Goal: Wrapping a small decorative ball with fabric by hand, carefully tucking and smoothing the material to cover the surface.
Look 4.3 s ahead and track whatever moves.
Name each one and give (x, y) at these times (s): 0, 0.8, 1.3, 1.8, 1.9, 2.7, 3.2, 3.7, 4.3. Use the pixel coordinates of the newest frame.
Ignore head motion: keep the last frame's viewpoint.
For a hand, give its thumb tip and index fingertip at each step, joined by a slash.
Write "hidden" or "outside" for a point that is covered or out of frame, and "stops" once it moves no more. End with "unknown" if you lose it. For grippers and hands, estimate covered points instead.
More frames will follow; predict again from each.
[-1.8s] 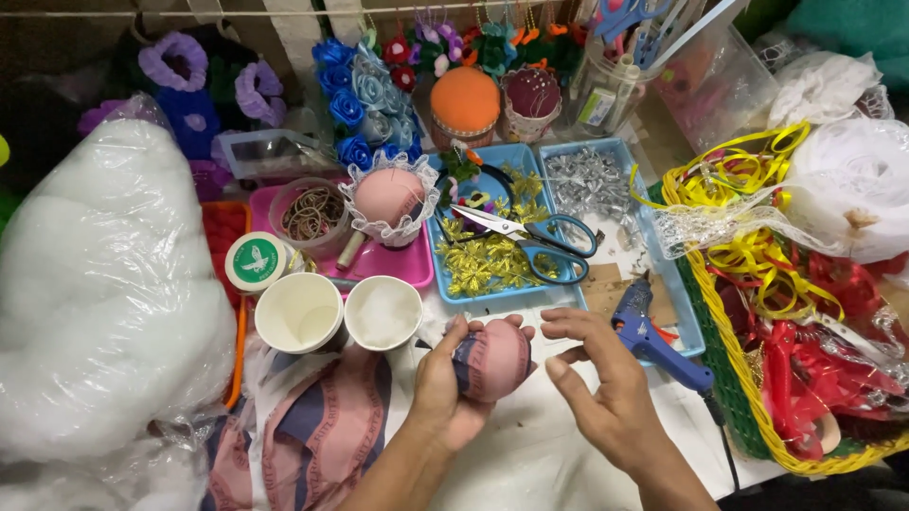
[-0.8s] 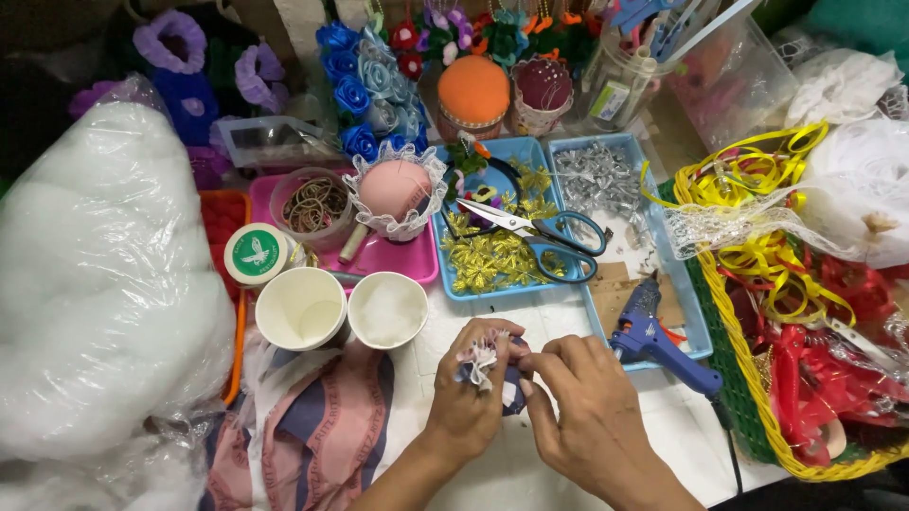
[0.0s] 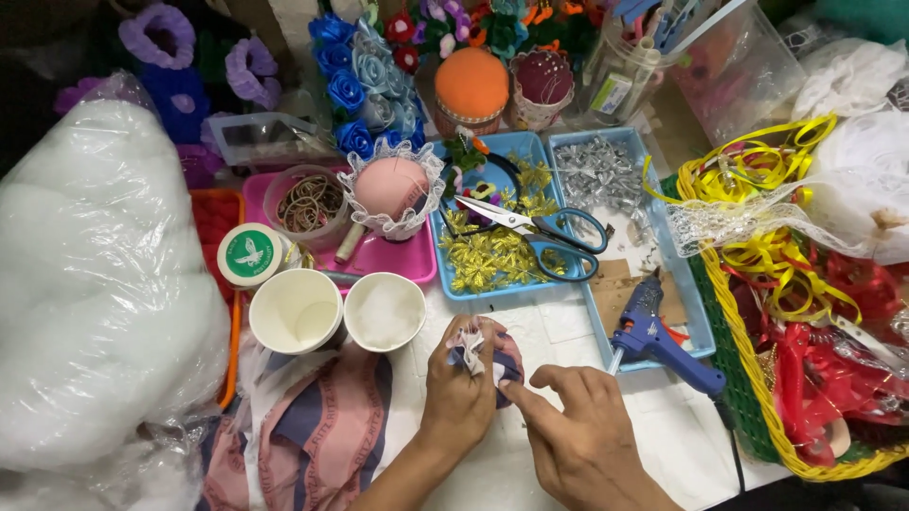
pink and navy fabric-wrapped ball: (493, 366) (490, 363) (490, 385) (485, 399) (487, 388) (491, 303) (486, 276) (470, 271) (474, 339)
left hand: (486, 326)/(502, 341) (463, 305)/(487, 335) (489, 317)/(497, 345) (488, 321)/(492, 349) (481, 316)/(488, 342) (466, 247)/(478, 257) (447, 230)/(476, 238) (422, 219)/(457, 225) (458, 313)/(502, 292)
right hand: (535, 406)/(510, 385) (550, 381)/(526, 345) (539, 378)/(512, 324) (526, 396)/(492, 374) (530, 378)/(488, 352) (591, 270)/(546, 236) (484, 324)/(473, 238) (470, 319)/(457, 217) (507, 270)/(480, 227)

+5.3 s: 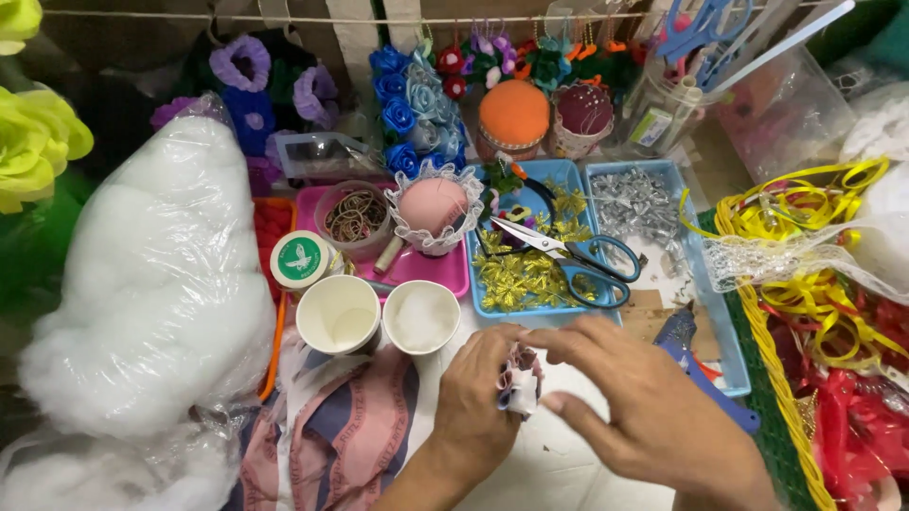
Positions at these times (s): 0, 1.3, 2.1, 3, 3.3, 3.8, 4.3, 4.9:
pink and navy fabric-wrapped ball: (518, 380) (515, 402) (515, 402) (506, 401) (512, 406) (515, 413) (517, 422) (528, 420)
left hand: (532, 367)/(532, 358) (526, 379)/(520, 374) (511, 376)/(519, 372) (524, 384)/(514, 386) (527, 394)/(523, 384) (526, 396)/(520, 386) (527, 389)/(530, 380) (521, 401)/(532, 388)
right hand: (541, 397)/(519, 341) (553, 394)/(543, 381) (520, 395)/(512, 369) (548, 381)/(508, 384) (532, 377)/(536, 385) (549, 387)/(519, 391) (519, 394)/(527, 395) (561, 400)/(558, 403)

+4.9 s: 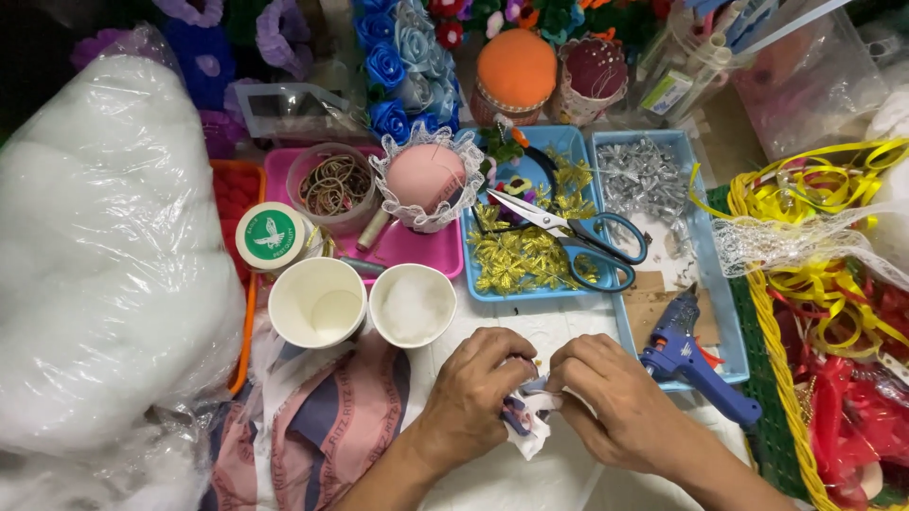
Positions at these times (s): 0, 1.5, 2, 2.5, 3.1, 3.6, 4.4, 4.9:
pink and navy fabric-wrapped ball: (524, 412) (533, 429) (537, 424) (530, 419) (530, 419) (525, 403) (519, 398) (521, 393)
left hand: (516, 390)/(529, 378) (534, 383)/(538, 380) (550, 392)/(535, 381) (547, 390)/(542, 380) (540, 393)/(544, 389) (557, 403)/(537, 394) (537, 396)/(525, 394) (552, 405)/(541, 389)
right hand: (560, 390)/(557, 394) (539, 413)/(545, 408) (556, 415)/(563, 434) (555, 410)/(551, 387) (558, 400)/(558, 408) (548, 382)/(552, 386) (538, 389)/(555, 399) (557, 369)/(565, 382)

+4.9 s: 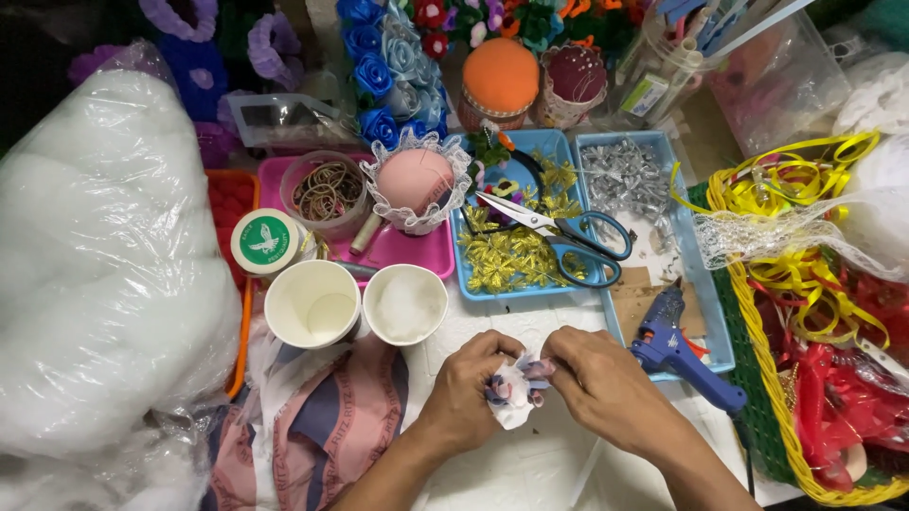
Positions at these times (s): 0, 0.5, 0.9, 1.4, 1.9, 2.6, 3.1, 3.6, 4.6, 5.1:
pink and navy fabric-wrapped ball: (514, 387) (511, 385) (520, 390) (518, 399) (520, 387) (499, 402) hidden hidden outside outside
tuft of white stuffing: hidden hidden hidden hidden hidden hidden hidden hidden (204, 493) (257, 432)
left hand: (544, 397)/(533, 382) (523, 387)/(515, 386) (545, 408)/(538, 385) (528, 393)/(510, 395) (543, 392)/(529, 380) (508, 389)/(498, 386) outside unknown
right hand: (549, 362)/(557, 376) (554, 388)/(541, 392) (576, 373)/(566, 365) (531, 360)/(534, 367) (555, 375)/(561, 378) (490, 372)/(489, 376) (241, 444)/(219, 448) (191, 485)/(188, 459) (227, 464)/(232, 460) (320, 386)/(332, 394)

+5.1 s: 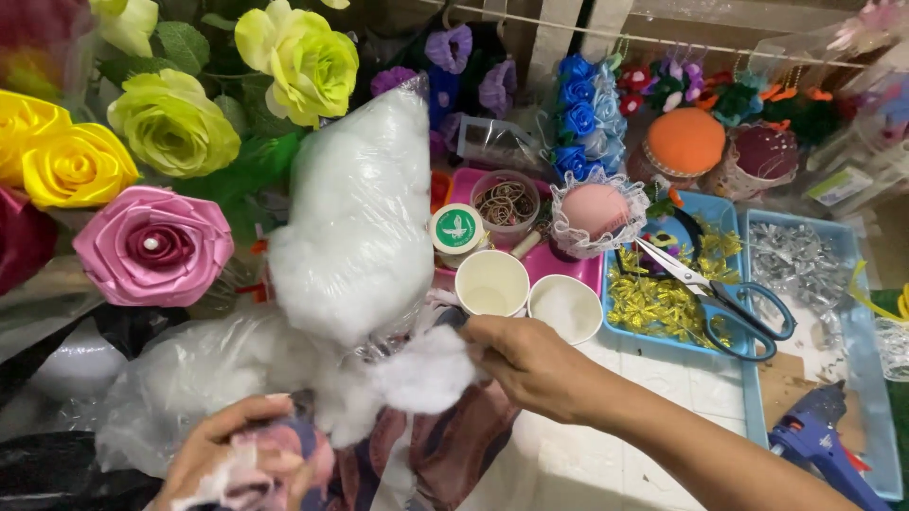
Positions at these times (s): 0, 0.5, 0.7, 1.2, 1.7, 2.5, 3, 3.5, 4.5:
pink and navy fabric-wrapped ball: (281, 457) (583, 419) (621, 405) (638, 420) (636, 423) (632, 428) (636, 429) (630, 439) (637, 429)
tuft of white stuffing: (423, 372) (614, 387) (685, 396) (672, 426) (658, 421) (651, 417) (695, 461) hidden hidden
left hand: (311, 467)/(294, 401) (610, 416)/(611, 406) (651, 408)/(645, 393) (661, 406)/(660, 399) (659, 432)/(654, 413) (670, 430)/(658, 408) (671, 428)/(659, 412) (660, 432)/(657, 419) (666, 454)/(655, 430)
right hand: (477, 354)/(486, 363) (619, 411)/(593, 362) (693, 407)/(677, 383) (668, 453)/(657, 426) (677, 440)/(668, 442) (640, 453)/(631, 457) (678, 464)/(670, 439) (658, 435)/(666, 429) (679, 447)/(681, 446)

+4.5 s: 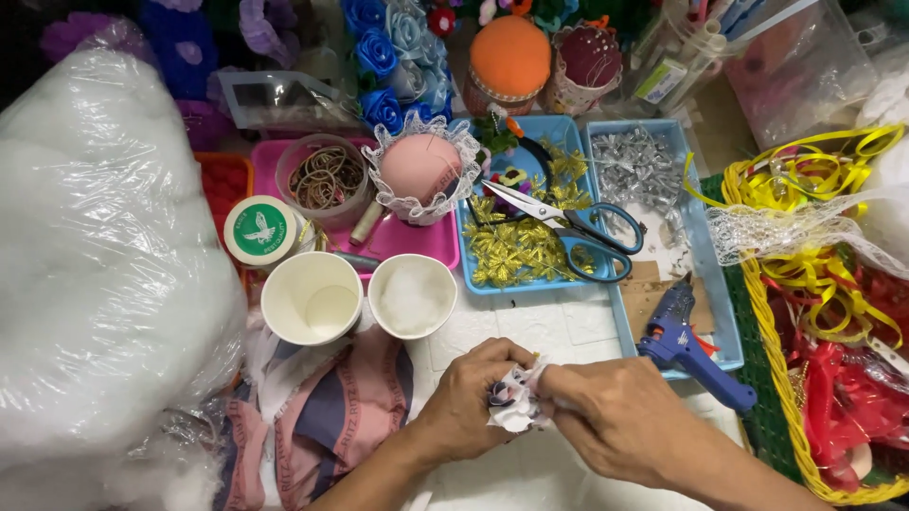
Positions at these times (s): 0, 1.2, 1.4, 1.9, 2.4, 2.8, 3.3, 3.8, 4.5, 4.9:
left hand: (546, 416)/(533, 393) (552, 416)/(536, 394) (550, 411)/(537, 395) (540, 410)/(523, 396) (541, 417)/(521, 399) (544, 410)/(526, 401) (545, 420)/(531, 399) (542, 411)/(542, 386) (540, 435)/(540, 371) (543, 438)/(541, 363)
right hand: (557, 404)/(559, 403) (560, 381)/(577, 385) (552, 377)/(573, 385) (556, 389)/(534, 375) (555, 380)/(556, 392) (551, 385)/(556, 383) (568, 404)/(543, 385) (571, 425)/(536, 398) (550, 410)/(534, 403) (572, 418)/(558, 417)

